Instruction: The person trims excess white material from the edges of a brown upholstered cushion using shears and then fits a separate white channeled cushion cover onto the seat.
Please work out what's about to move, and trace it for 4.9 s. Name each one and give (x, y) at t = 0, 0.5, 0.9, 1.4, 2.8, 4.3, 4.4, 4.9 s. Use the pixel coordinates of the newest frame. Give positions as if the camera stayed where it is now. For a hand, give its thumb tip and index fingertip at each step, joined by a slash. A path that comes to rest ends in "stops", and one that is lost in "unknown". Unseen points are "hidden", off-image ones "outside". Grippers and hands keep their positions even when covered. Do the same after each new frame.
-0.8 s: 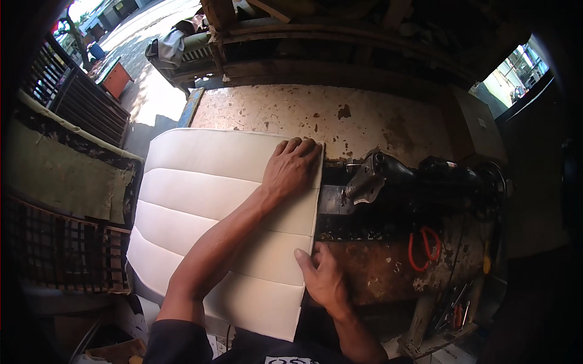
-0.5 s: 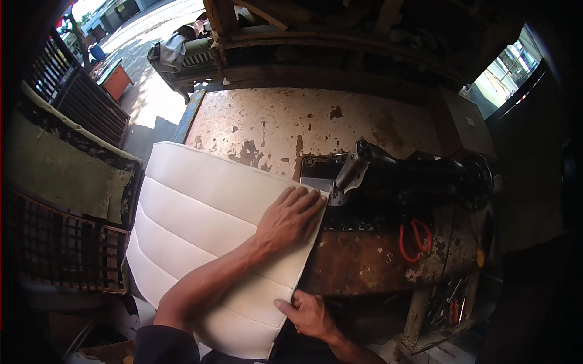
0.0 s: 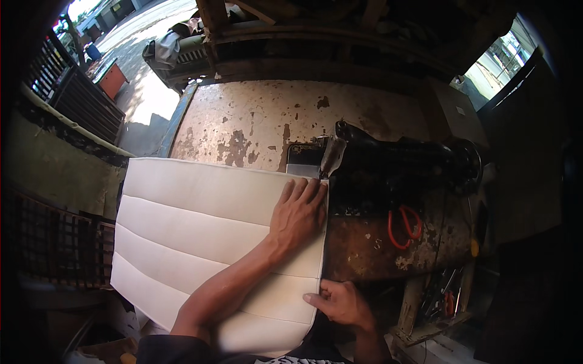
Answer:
orange-handled shears: (404, 222) (404, 222) (404, 222) (404, 222) (404, 222) (344, 262) (361, 254) (386, 231)
left hand: (320, 205)/(325, 181) (318, 210)/(325, 182) (316, 208)/(324, 180) (315, 207)/(323, 180) (325, 257)/(331, 254) (303, 224)/(303, 221) (299, 269)/(302, 265) outside
right hand: (308, 293)/(314, 291) (343, 140)/(332, 137) (333, 142)/(326, 134) (333, 159)/(330, 143) (379, 248)/(377, 240) (332, 277)/(333, 248) (349, 264)/(358, 241) (386, 237)/(403, 221)

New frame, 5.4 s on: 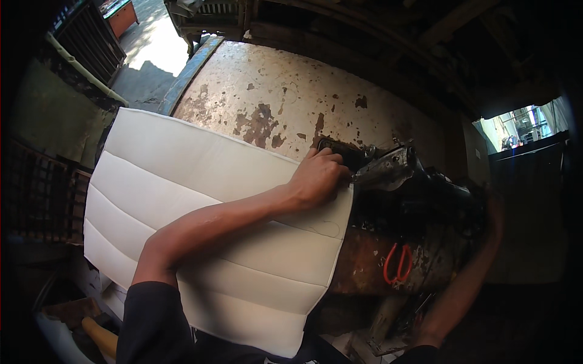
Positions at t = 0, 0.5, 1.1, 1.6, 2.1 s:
right hand: (487, 185)/(480, 185) (488, 183)/(488, 183) (487, 181)/(486, 181) (500, 189)/(503, 187) (354, 190)/(357, 189)

